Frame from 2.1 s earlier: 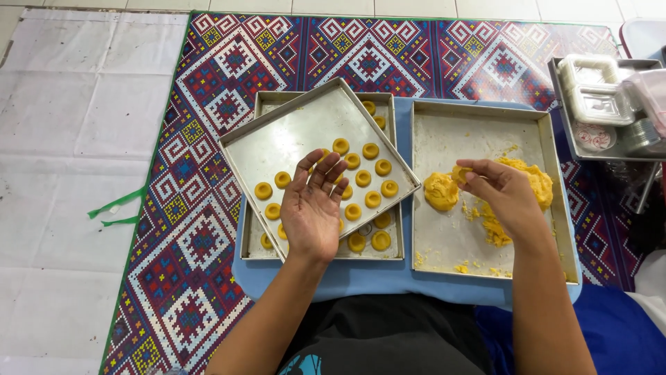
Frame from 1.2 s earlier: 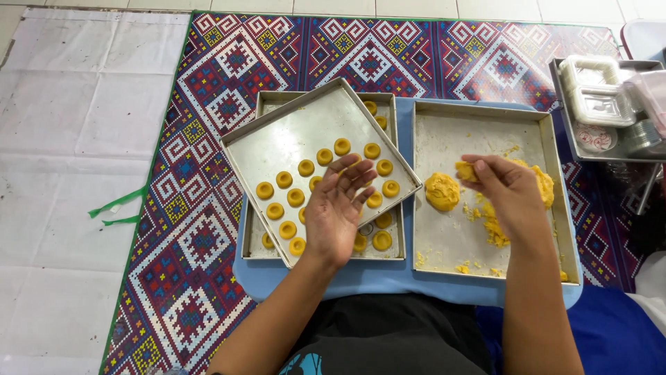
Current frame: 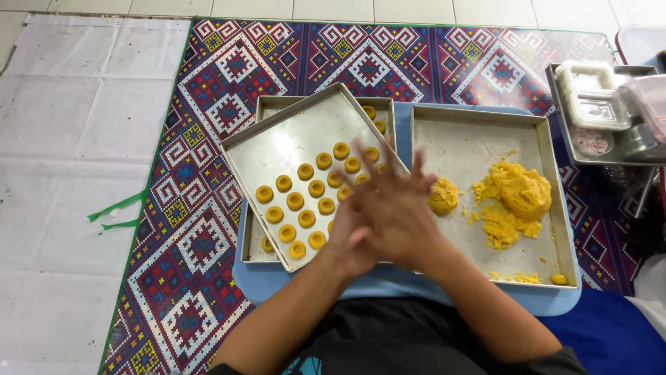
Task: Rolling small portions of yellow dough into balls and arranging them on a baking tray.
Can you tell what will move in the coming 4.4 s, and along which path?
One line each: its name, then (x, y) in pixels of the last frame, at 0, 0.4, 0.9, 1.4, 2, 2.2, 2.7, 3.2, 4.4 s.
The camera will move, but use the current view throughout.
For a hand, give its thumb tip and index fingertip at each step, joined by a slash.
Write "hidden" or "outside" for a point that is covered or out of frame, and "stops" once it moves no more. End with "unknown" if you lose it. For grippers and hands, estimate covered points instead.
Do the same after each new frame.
left hand: (369, 179)/(401, 149) (368, 168)/(412, 163) (365, 171)/(399, 157) (359, 171)/(382, 155) (368, 177)/(421, 171) (385, 190)/(434, 179) (382, 172)/(434, 174) (358, 186)/(405, 140) (353, 238)/(417, 181)
right hand: (353, 239)/(332, 170) (347, 238)/(341, 150) (360, 226)/(353, 215) (461, 170)/(452, 160) (319, 305)/(290, 235) (347, 220)/(343, 145) (317, 343)/(277, 256) (348, 248)/(338, 165) (326, 264)/(315, 179)

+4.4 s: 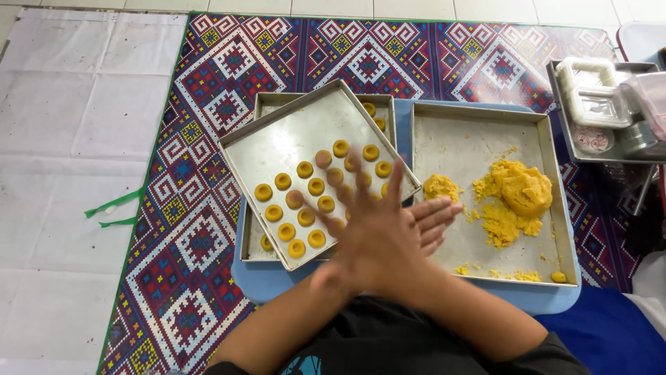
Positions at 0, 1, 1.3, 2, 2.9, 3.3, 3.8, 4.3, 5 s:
yellow dough piece shaped into a thumbprint cookie: hidden hidden hidden (352, 218) (357, 219) (363, 221) (366, 224) (360, 223) (355, 140)
left hand: (354, 240)/(418, 182) (342, 170)/(413, 165) (367, 170)/(421, 170) (358, 164)/(402, 154) (351, 163)/(388, 145) (359, 166)/(396, 151) (355, 166)/(397, 149) (335, 166)/(374, 147) (295, 178)/(312, 149)
right hand: (328, 267)/(317, 180) (332, 274)/(334, 184) (313, 342)/(282, 250) (417, 277)/(373, 206) (379, 282)/(359, 217) (413, 251)/(368, 220) (408, 216)/(387, 196) (365, 219)/(357, 206) (351, 134)/(354, 133)

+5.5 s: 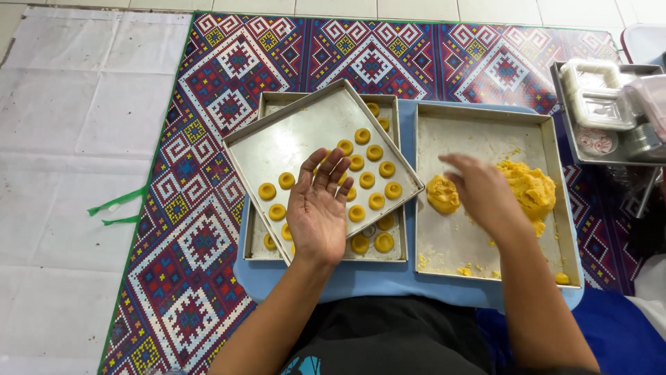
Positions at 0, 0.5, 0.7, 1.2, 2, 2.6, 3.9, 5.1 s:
yellow dough piece shaped into a thumbprint cookie: hidden hidden (457, 201) (395, 218) hidden hidden hidden hidden
left hand: (305, 176)/(321, 151) (315, 179)/(334, 154) (320, 179)/(337, 156) (373, 177)/(404, 157) (378, 164)/(429, 159) (394, 193)/(450, 202) (347, 188)/(385, 144) (336, 272)/(318, 184)
right hand: (448, 178)/(441, 162) (445, 209)/(440, 199) (455, 202)/(453, 192) (408, 225)/(402, 209) (307, 311)/(280, 231) (335, 276)/(319, 191) (345, 240)/(335, 161) (337, 282)/(317, 196)

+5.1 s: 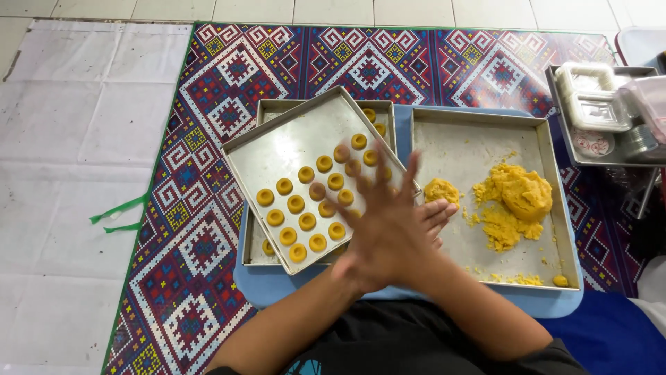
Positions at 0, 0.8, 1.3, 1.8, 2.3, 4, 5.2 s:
left hand: (331, 274)/(313, 188) (377, 186)/(435, 181) (357, 160)/(414, 155) (349, 156)/(403, 149) (367, 166)/(401, 153) (379, 174)/(433, 178) (361, 167)/(427, 168)
right hand: (333, 284)/(312, 199) (324, 287)/(296, 200) (321, 311)/(288, 234) (347, 244)/(331, 165) (385, 212)/(375, 195) (325, 297)/(306, 228) (332, 239)/(319, 180)

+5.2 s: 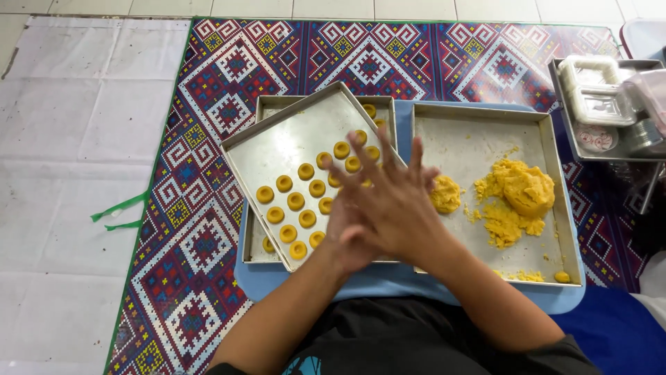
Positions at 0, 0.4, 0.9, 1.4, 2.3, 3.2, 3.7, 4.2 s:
left hand: (362, 164)/(429, 165) (357, 191)/(401, 160) (379, 166)/(438, 175) (362, 165)/(407, 165) (384, 179)/(437, 173) (366, 172)/(419, 165) (334, 187)/(383, 149) (385, 175)/(431, 175)
right hand: (333, 238)/(320, 178) (339, 241)/(322, 160) (319, 299)/(293, 223) (339, 275)/(321, 200) (343, 241)/(331, 155) (323, 296)/(300, 219) (338, 258)/(325, 178) (369, 214)/(380, 160)

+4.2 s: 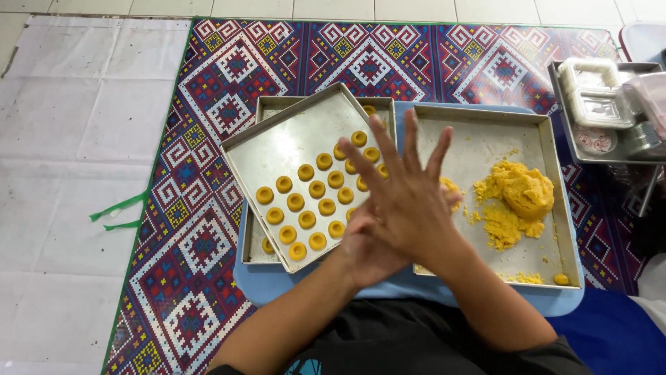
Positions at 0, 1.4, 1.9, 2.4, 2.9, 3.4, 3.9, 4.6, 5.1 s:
yellow dough piece shaped into a thumbprint cookie: hidden (363, 212) (366, 212) (370, 214) (312, 203) (255, 179) stops
left hand: (387, 176)/(433, 177) (358, 162)/(402, 147) (361, 163)/(403, 151) (358, 164)/(399, 152) (280, 159)/(321, 133) (145, 208)/(153, 163) (178, 197)/(188, 156) (272, 185)/(288, 149) (318, 181)/(342, 147)
right hand: (371, 216)/(382, 162) (394, 267)/(365, 211) (427, 247)/(375, 210) (390, 206)/(372, 188) (316, 199)/(313, 187) (251, 173)/(252, 171) (252, 168)/(250, 165) (429, 195)/(423, 172) (434, 203)/(434, 185)

